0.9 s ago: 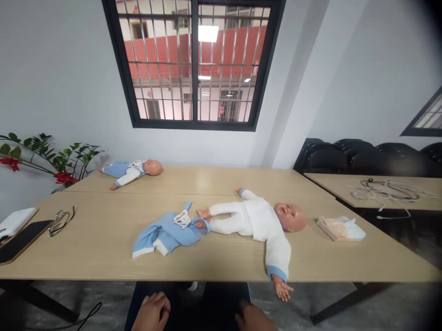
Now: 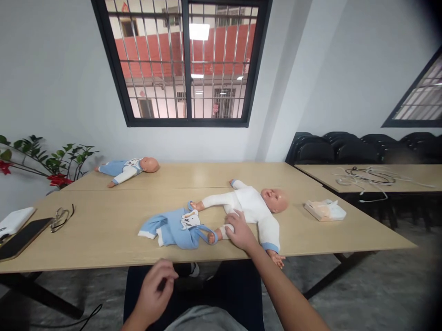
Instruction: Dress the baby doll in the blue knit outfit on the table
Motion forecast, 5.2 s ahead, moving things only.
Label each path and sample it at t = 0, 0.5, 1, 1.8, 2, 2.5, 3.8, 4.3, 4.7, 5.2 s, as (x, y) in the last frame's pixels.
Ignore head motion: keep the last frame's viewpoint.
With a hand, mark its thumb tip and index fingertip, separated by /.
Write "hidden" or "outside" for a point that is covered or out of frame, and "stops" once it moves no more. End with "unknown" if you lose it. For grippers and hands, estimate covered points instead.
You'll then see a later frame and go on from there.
baby doll in white bodysuit: (249, 204) (226, 196) (226, 195) (204, 190) stops
blue knit overalls: (173, 228) (181, 245) (138, 236) (190, 206) (202, 218) (210, 213) (208, 214) (212, 214) stops
left hand: (170, 276)/(176, 278) (163, 247)/(167, 236) (126, 235)/(124, 235) (190, 221)/(174, 208) (194, 241)/(189, 217) (200, 201)/(199, 194) (201, 195)/(201, 195) (206, 216)/(209, 205) (202, 195)/(205, 193) (206, 208)/(209, 201)
right hand: (227, 227)/(225, 226) (234, 211)/(233, 218) (220, 200)/(226, 192) (200, 190)/(197, 191) (209, 185)/(208, 186) (219, 180)/(219, 179) (213, 189)/(214, 192) (213, 189)/(210, 193) (206, 206)/(201, 196) (210, 197)/(207, 193)

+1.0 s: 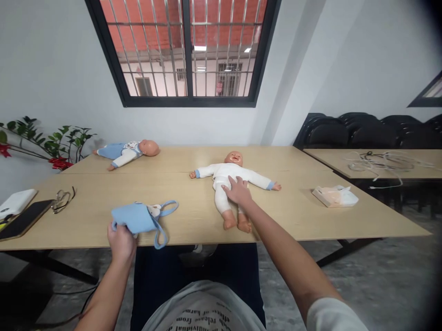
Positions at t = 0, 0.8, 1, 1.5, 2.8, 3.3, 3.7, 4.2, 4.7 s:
baby doll in white bodysuit: (230, 179) (207, 173) stops
blue knit overalls: (140, 218) (192, 190) (205, 202) (214, 197) (211, 197) (215, 198) (214, 196) (216, 195) (217, 192)
left hand: (128, 217)/(125, 217) (192, 205)/(175, 192) (196, 225)/(191, 201) (203, 185)/(202, 178) (204, 179)/(203, 179) (209, 200)/(212, 190) (205, 179)/(208, 176) (209, 192)/(213, 185) (207, 190)/(214, 183)
right hand: (224, 184)/(230, 176) (202, 173)/(200, 174) (213, 168)/(212, 169) (224, 163)/(224, 161) (217, 172)/(218, 175) (217, 173)/(214, 177) (209, 190)/(204, 180) (213, 180)/(210, 177) (213, 187)/(208, 180)

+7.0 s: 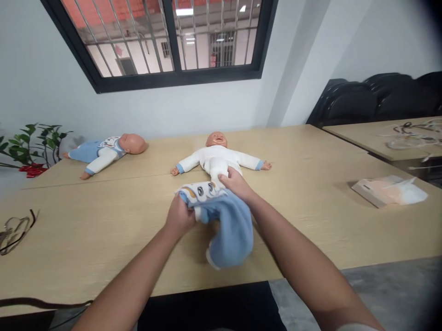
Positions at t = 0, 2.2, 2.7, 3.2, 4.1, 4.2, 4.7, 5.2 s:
blue knit overalls: (224, 219) hidden (222, 201) (221, 197) (225, 198) (224, 199) (219, 198) (215, 202)
left hand: (202, 200)/(198, 186) (195, 199)/(183, 187) (185, 200)/(173, 188) (197, 239)/(192, 234) (221, 154)/(217, 157) (214, 150)/(212, 152) (203, 161)/(206, 167) (233, 179)/(230, 149)

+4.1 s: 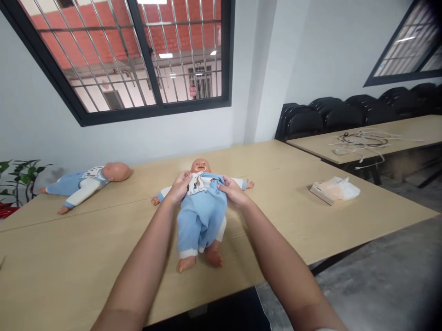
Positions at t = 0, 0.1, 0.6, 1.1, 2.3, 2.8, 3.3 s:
blue knit overalls: (202, 213) (201, 215) (197, 215) (192, 219) (198, 214) stops
left hand: (194, 175)/(193, 177) (188, 172)/(189, 173) (181, 182)/(185, 187) (206, 196)/(203, 170) (189, 185)/(198, 186) (199, 196)/(207, 194) (197, 189)/(205, 192)
right hand: (214, 187)/(213, 178) (215, 189)/(211, 179) (223, 173)/(222, 182) (209, 189)/(203, 181) (206, 193)/(200, 198) (213, 184)/(206, 190) (212, 189)/(209, 186)

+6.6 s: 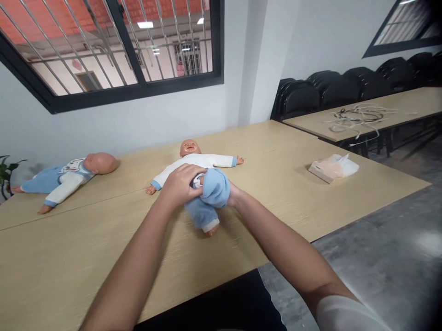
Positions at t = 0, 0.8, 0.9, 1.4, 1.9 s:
left hand: (204, 184)/(207, 174) (187, 177)/(190, 178) (189, 183)/(194, 181) (182, 189)/(180, 189) (200, 178)/(205, 180)
right hand: (203, 177)/(202, 180) (204, 174)/(204, 172) stops

